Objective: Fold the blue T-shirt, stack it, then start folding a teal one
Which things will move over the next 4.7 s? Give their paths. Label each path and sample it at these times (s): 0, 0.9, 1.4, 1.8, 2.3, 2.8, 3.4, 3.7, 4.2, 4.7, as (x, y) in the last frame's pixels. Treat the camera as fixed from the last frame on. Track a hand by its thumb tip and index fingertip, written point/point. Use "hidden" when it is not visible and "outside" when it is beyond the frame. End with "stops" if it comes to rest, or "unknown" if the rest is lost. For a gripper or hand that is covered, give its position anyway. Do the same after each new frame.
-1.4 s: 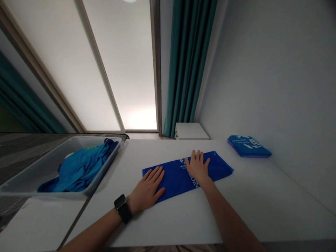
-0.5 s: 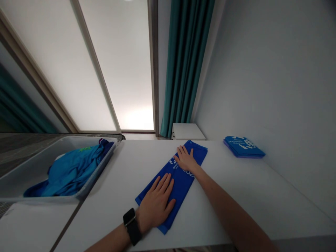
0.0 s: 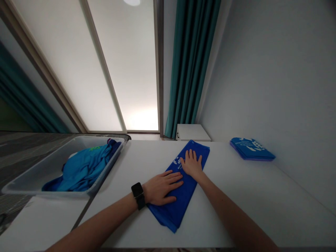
left hand: (177, 202)/(187, 184) (184, 193)/(184, 176) (169, 173)/(172, 163) (166, 171)/(170, 164) (165, 170)/(170, 163) (175, 179)/(176, 165) (176, 189)/(178, 172) (176, 207)/(179, 184) (175, 213)/(178, 188) (172, 225)/(174, 194)
right hand: (182, 158)/(188, 151) (174, 159)/(175, 150) (174, 168)/(178, 157) (167, 185)/(171, 167) (170, 182)/(171, 168) (177, 176)/(179, 164) (177, 200)/(180, 176) (177, 207)/(179, 181) (185, 220)/(182, 190) (184, 224)/(182, 190)

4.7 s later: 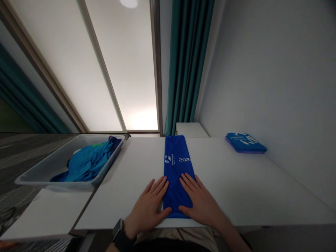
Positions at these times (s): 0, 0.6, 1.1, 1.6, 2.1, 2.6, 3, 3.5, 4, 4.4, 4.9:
left hand: (169, 209)/(171, 182) (162, 194)/(165, 175) (186, 194)/(185, 175) (174, 191)/(175, 172) (162, 153)/(165, 149) (160, 136)/(163, 136) (165, 135)/(169, 135) (167, 136)/(168, 137) stops
right hand: (180, 208)/(179, 180) (192, 185)/(187, 171) (186, 200)/(184, 176) (186, 191)/(185, 172) (171, 164)/(168, 154) (163, 164)/(162, 155) (163, 164)/(162, 155) (163, 163)/(162, 155) (163, 163)/(162, 154) stops

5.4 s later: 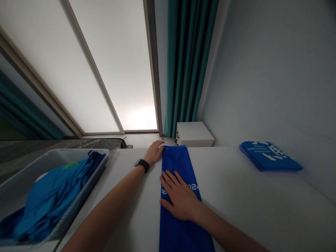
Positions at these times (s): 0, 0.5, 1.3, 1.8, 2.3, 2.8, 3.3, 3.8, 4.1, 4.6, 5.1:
left hand: (163, 146)/(165, 144) (166, 164)/(168, 153) (172, 179)/(171, 162) (165, 172)/(165, 160) (175, 180)/(176, 166) (174, 188)/(175, 168) (165, 203)/(168, 177) (163, 201)/(167, 177) (162, 201)/(166, 178) (160, 202)/(169, 195) (161, 199)/(166, 199)
right hand: (160, 202)/(159, 179) (159, 205)/(159, 181) (173, 181)/(175, 164) (173, 183)/(175, 165) (174, 182)/(175, 165) (174, 183)/(174, 165) (173, 183)/(174, 165) (165, 190)/(165, 171) (162, 198)/(163, 176) (161, 200)/(163, 176) (163, 204)/(163, 179)

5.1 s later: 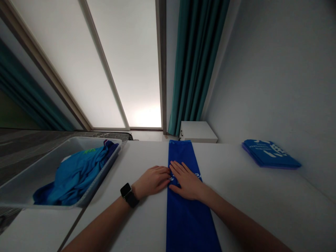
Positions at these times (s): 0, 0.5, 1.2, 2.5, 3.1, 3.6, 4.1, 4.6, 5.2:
royal blue T-shirt with white 2024 print: (187, 192) (187, 192) (187, 192) (187, 192) (187, 192) (186, 188) (186, 188) (185, 184) (185, 188)
left hand: (169, 181)/(172, 182) (172, 192)/(173, 181) (176, 209)/(180, 183) (182, 218)/(184, 187) (186, 249)/(187, 250) outside unknown

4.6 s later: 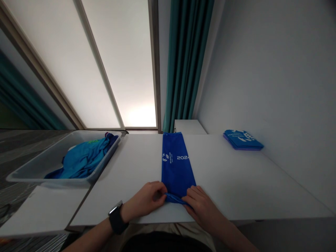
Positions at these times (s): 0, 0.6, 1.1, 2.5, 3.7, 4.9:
royal blue T-shirt with white 2024 print: (176, 168) (177, 170) (176, 163) (175, 158) stops
left hand: (165, 198)/(167, 198) (167, 206)/(169, 206) (166, 167)/(167, 167) (171, 171)/(178, 160) (162, 156)/(165, 151) (175, 158)/(178, 154)
right hand: (186, 204)/(182, 204) (185, 204)/(186, 207) (180, 166)/(178, 169) (175, 155)/(175, 156) (180, 156)/(181, 156) (181, 158)/(179, 157)

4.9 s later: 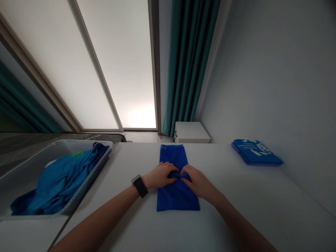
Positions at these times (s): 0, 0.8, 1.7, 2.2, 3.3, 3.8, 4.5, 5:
left hand: (176, 179)/(179, 173) (163, 176)/(164, 173) (168, 182)/(172, 173) (174, 197)/(177, 179) (172, 195)/(177, 179) (171, 195)/(177, 179) (192, 195)/(191, 177) (190, 193)/(191, 177)
right hand: (184, 179)/(181, 177) (184, 176)/(183, 175) (183, 172)/(178, 169) (183, 171)/(178, 169) (188, 168)/(183, 164) (187, 170)/(184, 169) (203, 183)/(199, 184) (205, 190)/(201, 185)

